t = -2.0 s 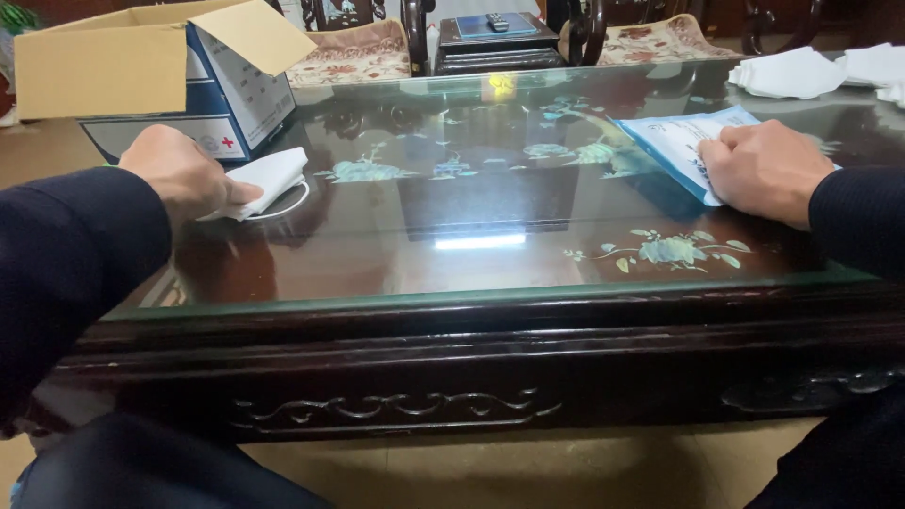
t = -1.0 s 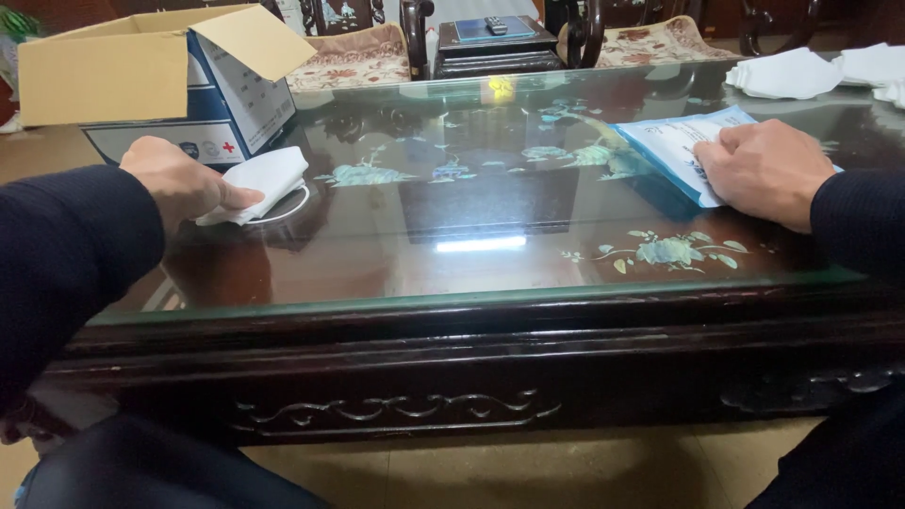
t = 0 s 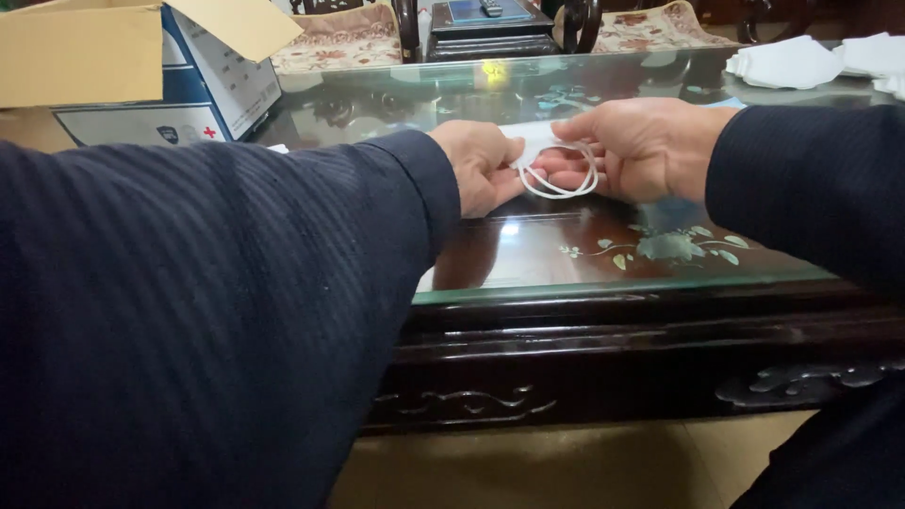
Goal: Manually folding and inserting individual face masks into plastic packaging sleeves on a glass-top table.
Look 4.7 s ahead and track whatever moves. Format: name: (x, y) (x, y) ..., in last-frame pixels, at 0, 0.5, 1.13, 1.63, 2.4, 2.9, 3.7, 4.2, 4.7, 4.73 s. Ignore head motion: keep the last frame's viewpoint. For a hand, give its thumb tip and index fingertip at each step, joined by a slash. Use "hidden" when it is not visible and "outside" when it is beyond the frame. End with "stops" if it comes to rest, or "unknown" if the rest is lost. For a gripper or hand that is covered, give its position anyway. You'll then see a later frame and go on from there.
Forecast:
white folded face mask: (533, 141) (526, 130) (521, 137) (534, 159) (571, 157) (544, 169) hidden hidden hidden hidden
blue and white plastic mask packaging sleeve: (725, 105) (725, 105) (696, 131) (675, 149) (614, 134) (632, 161) (612, 172) (607, 171) (600, 174) (600, 173)
left hand: (526, 140)/(528, 151) (518, 155)/(526, 160) (469, 83)/(521, 133) (510, 155)/(518, 148) (548, 151)/(552, 150) (535, 159)/(545, 154) (575, 184)/(578, 163) (575, 173)/(568, 182) (568, 185)/(546, 166) (568, 187)/(543, 164)
right hand: (555, 139)/(556, 152) (560, 146)/(552, 155) (547, 147)/(542, 149) (644, 134)/(674, 125) (624, 123)/(632, 146) (570, 146)/(586, 178) (613, 116)/(637, 167) (614, 125)/(648, 156) (599, 138)/(609, 182) (597, 137)/(606, 183)

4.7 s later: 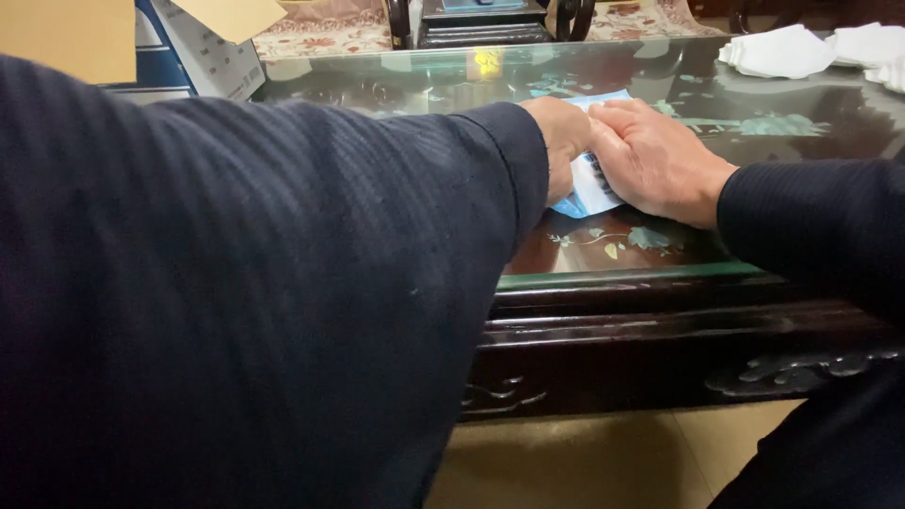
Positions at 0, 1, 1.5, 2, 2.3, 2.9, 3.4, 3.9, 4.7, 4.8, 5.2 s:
white folded face mask: (250, 135) (250, 135) (250, 135) (250, 135) (215, 159) (220, 47) (512, 110) (513, 101) (498, 111) (499, 111) (503, 135)
blue and white plastic mask packaging sleeve: (594, 156) (650, 137) (656, 142) (677, 136) (677, 136) (677, 136) hidden hidden hidden hidden hidden
left hand: (561, 171)/(537, 148) (422, 154)/(435, 141) (394, 143)/(400, 143) (217, 173)/(186, 174) (219, 172)/(160, 169) (224, 28)/(216, 39) (506, 132)/(508, 140) (497, 132)/(507, 138) (472, 72)/(504, 114) (470, 77)/(505, 115) (492, 132)/(498, 124)
right hand: (591, 118)/(599, 166) (643, 126)/(669, 157) (642, 126)/(675, 164) (677, 121)/(686, 152) (677, 121)/(695, 157) (660, 48)/(657, 52) (528, 115)/(532, 125) (525, 126)/(530, 128) (518, 133)/(519, 128) (512, 144)/(518, 132) (536, 103)/(551, 108)

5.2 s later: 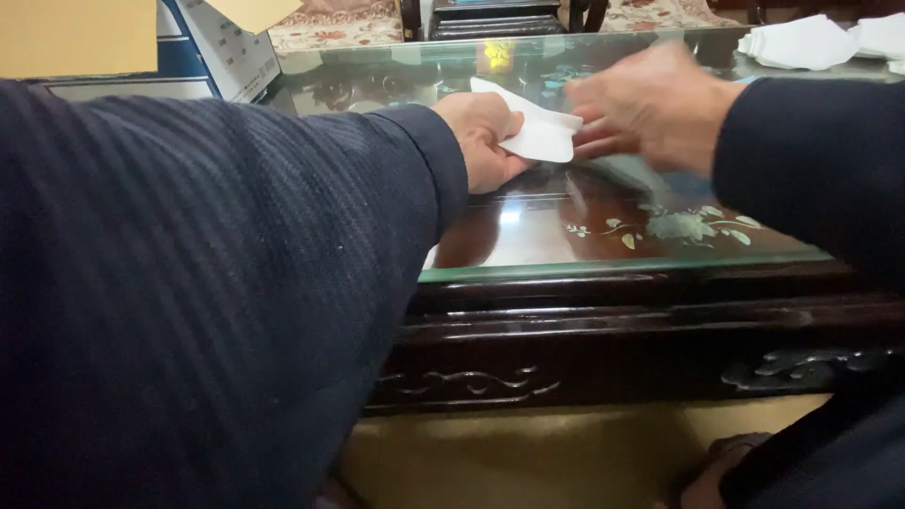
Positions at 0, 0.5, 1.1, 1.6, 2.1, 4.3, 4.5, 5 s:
white folded face mask: (530, 124) (533, 130) (534, 130) (573, 132) hidden hidden hidden hidden
blue and white plastic mask packaging sleeve: hidden (692, 122) (688, 122) (605, 113) (619, 136) (611, 137) (662, 125) (697, 125)
left hand: (516, 123)/(521, 115) (512, 132)/(520, 120) (510, 129)/(516, 121) (559, 134)/(550, 134) (598, 158)/(569, 139) (465, 134)/(471, 128) (465, 136)/(475, 128) (455, 120)/(461, 118)
right hand: (563, 93)/(577, 98) (656, 125)/(689, 125) (701, 120)/(703, 149) (628, 101)/(634, 138) (619, 99)/(624, 151) (594, 138)/(632, 156) (657, 128)/(691, 132) (694, 110)/(728, 146)

